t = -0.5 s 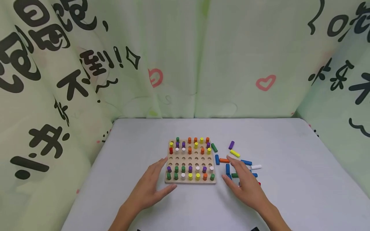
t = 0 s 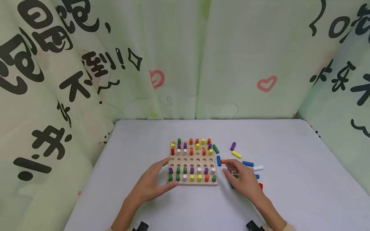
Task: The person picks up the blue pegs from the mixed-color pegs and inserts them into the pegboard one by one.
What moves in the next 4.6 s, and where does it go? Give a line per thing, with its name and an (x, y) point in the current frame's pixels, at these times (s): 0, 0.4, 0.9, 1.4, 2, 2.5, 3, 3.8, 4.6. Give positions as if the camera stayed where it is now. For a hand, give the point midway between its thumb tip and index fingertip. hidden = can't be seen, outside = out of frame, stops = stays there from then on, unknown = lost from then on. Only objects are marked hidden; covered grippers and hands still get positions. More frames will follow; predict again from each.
blue peg: (219, 161) (219, 161) (219, 160) (218, 158) (219, 158) (220, 158) (211, 158) (198, 160) (190, 161)
right hand: (227, 165) (225, 162) (222, 162) (221, 160) (224, 159) (226, 159) (217, 158) (203, 160) (196, 160)

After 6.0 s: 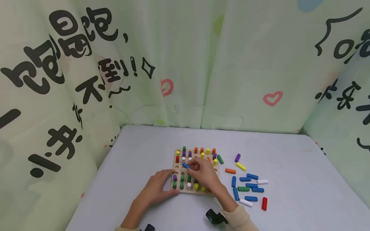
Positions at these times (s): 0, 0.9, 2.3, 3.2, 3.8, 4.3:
blue peg: (186, 166) (179, 167) stops
right hand: (193, 167) (186, 164) (186, 166) (199, 172) (211, 176) (219, 177)

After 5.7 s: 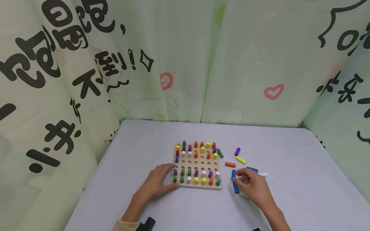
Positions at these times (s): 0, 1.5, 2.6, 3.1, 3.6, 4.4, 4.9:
blue peg: (236, 187) (234, 186) (232, 176) (226, 173) (220, 170) (213, 168) (206, 165)
right hand: (238, 176) (237, 187) (234, 176) (229, 172) (224, 170) (216, 168) (211, 165)

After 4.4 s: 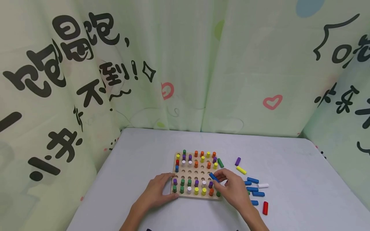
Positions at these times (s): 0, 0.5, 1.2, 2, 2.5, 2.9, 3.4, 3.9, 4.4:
blue peg: (213, 177) (207, 174) (202, 173) (197, 172) (193, 172) (190, 171) (188, 171) (185, 171) (184, 170)
right hand: (217, 177) (211, 174) (206, 173) (202, 172) (199, 171) (196, 170) (194, 170) (192, 170) (189, 168)

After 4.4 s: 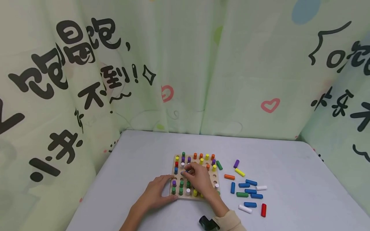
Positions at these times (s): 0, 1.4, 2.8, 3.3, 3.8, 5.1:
right hand: (188, 170) (191, 170) (210, 178) (215, 180) (226, 180) (236, 186)

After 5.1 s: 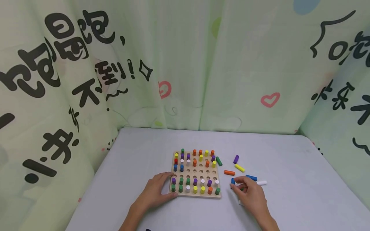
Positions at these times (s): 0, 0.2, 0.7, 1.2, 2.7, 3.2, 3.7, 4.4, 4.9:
blue peg: (232, 183) (233, 183) (232, 182) (231, 183) (224, 176) (216, 174) (209, 171) (199, 169) (195, 169)
right hand: (236, 182) (235, 182) (234, 181) (236, 183) (229, 177) (222, 175) (213, 172) (205, 171) (201, 170)

